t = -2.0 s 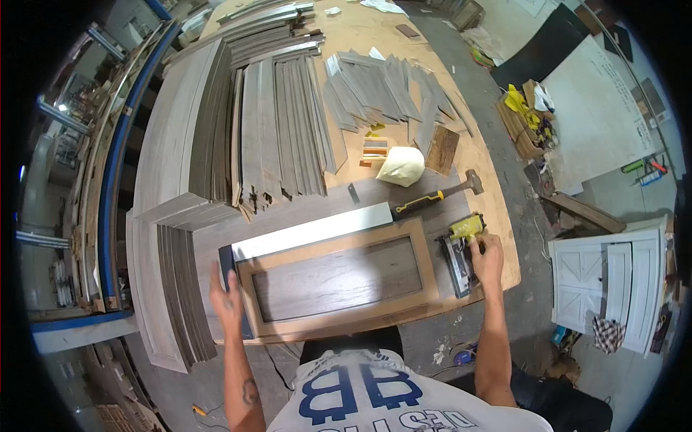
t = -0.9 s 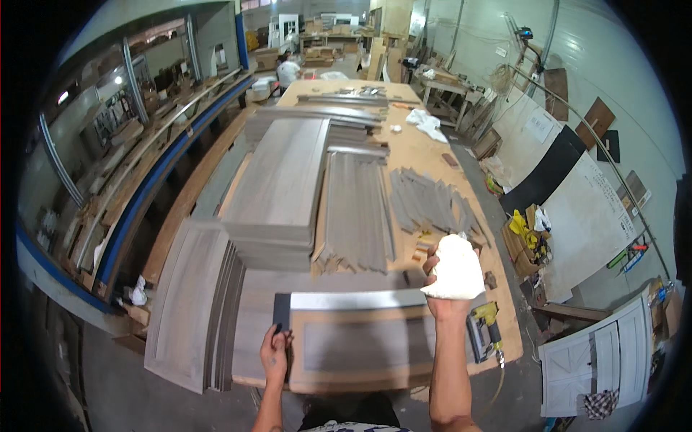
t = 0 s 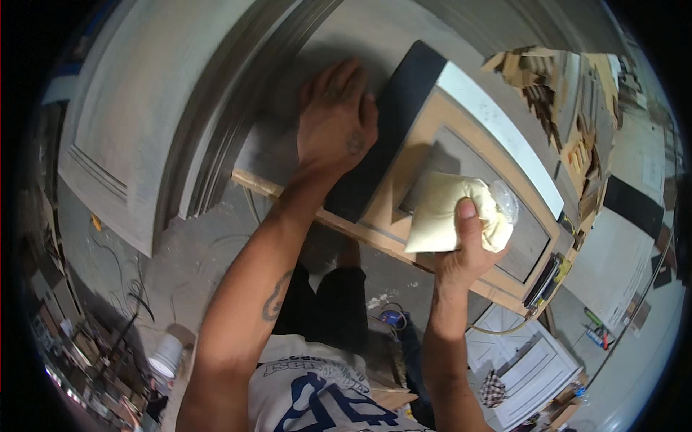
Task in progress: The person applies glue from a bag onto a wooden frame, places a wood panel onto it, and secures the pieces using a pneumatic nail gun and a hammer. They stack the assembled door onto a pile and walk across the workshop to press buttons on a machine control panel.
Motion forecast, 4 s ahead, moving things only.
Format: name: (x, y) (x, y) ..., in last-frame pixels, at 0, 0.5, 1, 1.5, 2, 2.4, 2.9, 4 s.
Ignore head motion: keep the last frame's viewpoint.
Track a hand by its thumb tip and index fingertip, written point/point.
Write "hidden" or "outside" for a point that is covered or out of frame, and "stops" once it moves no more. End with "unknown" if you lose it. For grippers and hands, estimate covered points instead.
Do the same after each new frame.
pale yellow glue bag: (456, 214) (432, 193) (435, 183) (455, 146) (476, 113) (484, 88) (501, 79) (556, 175)
left hand: (367, 99)/(363, 72) (365, 92)/(361, 71) (365, 94)/(363, 73) (362, 98)/(362, 74) (360, 101)/(360, 78) (357, 103)/(357, 77) (351, 103)/(356, 76) (353, 94)/(341, 69)
right hand: (462, 203)/(480, 187) (428, 179)/(451, 171) (442, 168)/(460, 161) (457, 130)/(475, 124) (478, 97)/(490, 95) (487, 67)/(499, 66) (505, 62)/(516, 59) (557, 167)/(570, 169)

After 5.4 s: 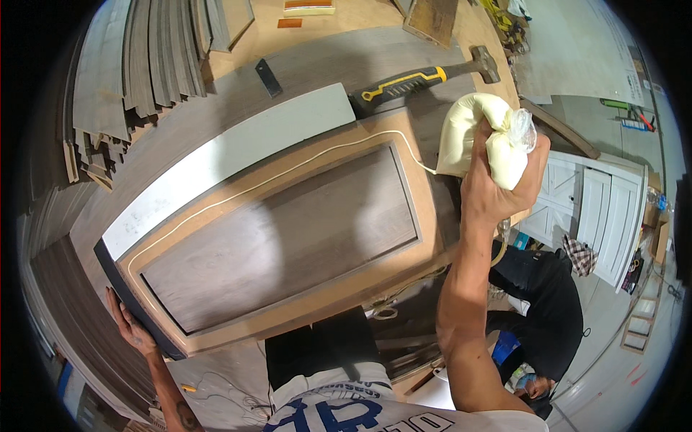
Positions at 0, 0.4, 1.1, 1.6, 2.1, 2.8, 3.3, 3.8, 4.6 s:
pale yellow glue bag: (483, 137) (489, 208) (423, 281) (303, 329) (220, 342) (170, 334) (162, 307) (277, 324) (372, 17)
left hand: (123, 309)/(110, 289) (121, 306)/(108, 286) (123, 299)/(113, 281) (125, 296)/(116, 282) (129, 292)/(118, 278) (131, 292)/(117, 283) (132, 293)/(120, 279) (136, 286)/(126, 271) (54, 311)/(71, 292)
right hand: (474, 128)/(497, 123) (482, 200)/(501, 201) (426, 261)/(445, 263) (312, 309)/(318, 310) (219, 328)/(213, 330) (169, 332)/(159, 328) (154, 304)/(153, 308) (310, 329)/(270, 295) (444, 79)/(431, 78)

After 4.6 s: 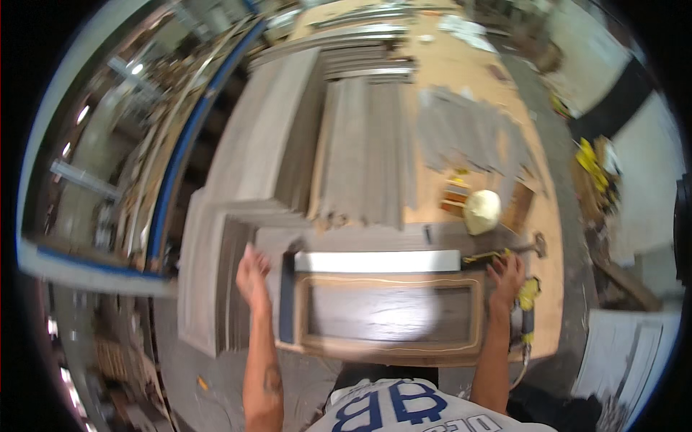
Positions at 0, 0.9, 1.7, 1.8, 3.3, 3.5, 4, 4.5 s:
grey wood door panel: (265, 124) (265, 124) (273, 125) (271, 120) (352, 354) (373, 347) (380, 318) (393, 313)
left hand: (248, 250)/(260, 254) (256, 170)/(254, 171) (254, 182)/(227, 175) (251, 180)/(224, 174) (240, 357)/(260, 346) (271, 362)/(288, 356) (299, 341)/(303, 341) (297, 334)/(299, 341)
right hand: (513, 256)/(510, 253) (396, 376)/(396, 372) (277, 214)/(302, 184) (273, 208)/(302, 178) (455, 388)/(458, 370) (471, 380)/(474, 366) (480, 347)/(477, 336) (475, 339)/(470, 332)

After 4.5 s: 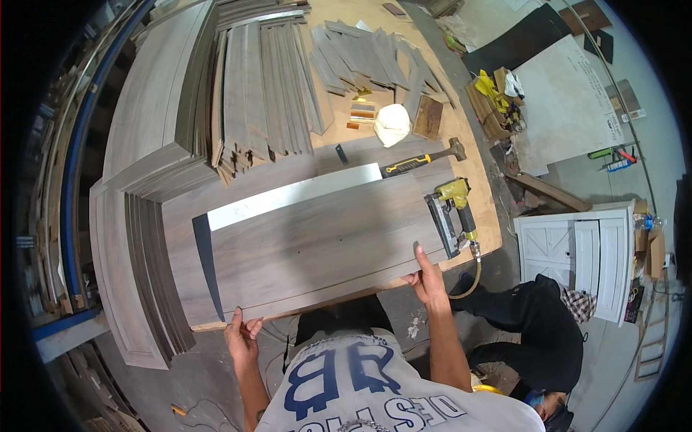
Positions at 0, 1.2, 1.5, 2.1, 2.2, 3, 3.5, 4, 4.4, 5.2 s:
grey wood door panel: (327, 246) (338, 247) (333, 248) (309, 251) (310, 249) (314, 245) (326, 247) (324, 249) (320, 246) (328, 247)
left hand: (236, 310)/(241, 317) (237, 317)/(238, 314) (238, 322)/(230, 317) (251, 324)/(237, 330) (253, 324)/(238, 329) (251, 321)/(230, 322) (247, 326)/(226, 327) (256, 322)/(230, 325) (254, 319)/(229, 324) (227, 246)/(211, 246)
right hand: (419, 248)/(410, 245) (465, 230)/(478, 226) (466, 216)/(476, 203) (426, 230)/(432, 218) (428, 227)/(433, 216) (434, 229)/(441, 220) (424, 243)/(435, 231) (433, 238)/(441, 227) (432, 241)/(440, 231) (412, 186)/(424, 178)

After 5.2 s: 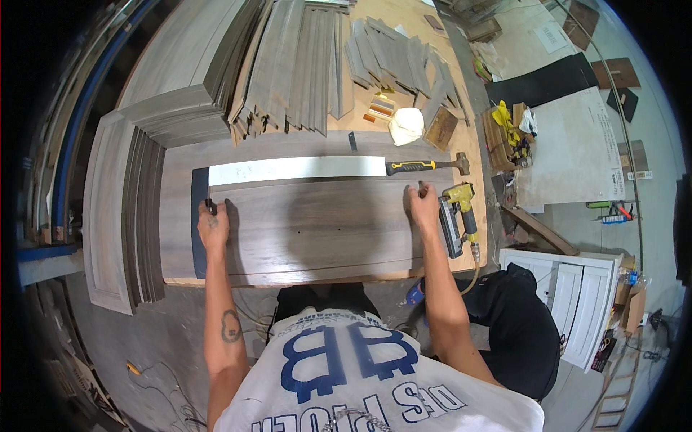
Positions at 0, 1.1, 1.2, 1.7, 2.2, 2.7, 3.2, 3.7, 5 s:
left hand: (220, 205)/(203, 203) (219, 194)/(209, 198) (219, 194)/(209, 198) (225, 257)/(210, 255) (224, 262)/(207, 262) (226, 275)/(208, 272) (222, 273)/(204, 270) (224, 272)/(206, 271) (219, 256)/(203, 260)
right hand: (411, 188)/(424, 184) (411, 183)/(423, 177) (411, 182)/(423, 177) (420, 243)/(433, 233) (422, 255)/(436, 244) (426, 263)/(435, 254) (427, 262)/(434, 253) (425, 261)/(434, 253) (418, 245)/(430, 239)

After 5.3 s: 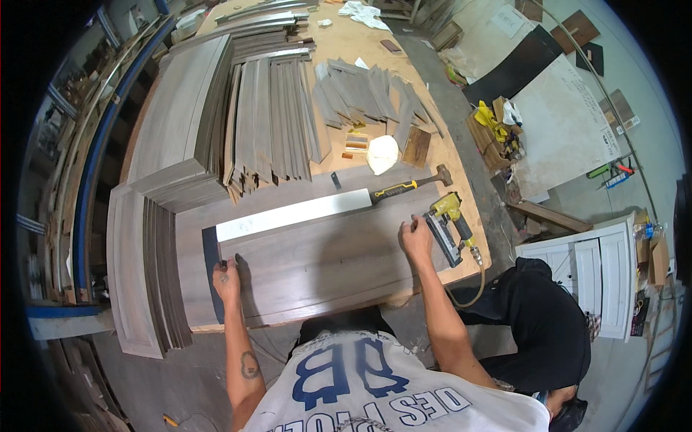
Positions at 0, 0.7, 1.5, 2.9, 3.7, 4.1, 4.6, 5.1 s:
grey wood door panel: (324, 262) (323, 261) (324, 263) (328, 260) (300, 261) (297, 278) stops
left hand: (231, 260)/(223, 265) (231, 252)/(225, 257) (234, 237)/(228, 244) (238, 298)/(229, 299) (255, 319)/(242, 326) (259, 319)/(259, 323) (258, 316)/(259, 316) (256, 315)/(257, 314)
right hand: (405, 225)/(415, 218) (401, 217)/(413, 210) (404, 200)/(416, 195) (413, 261)/(424, 246) (387, 253)/(396, 233) (240, 248)/(235, 234) (235, 242)/(235, 230) (234, 245)/(233, 230)

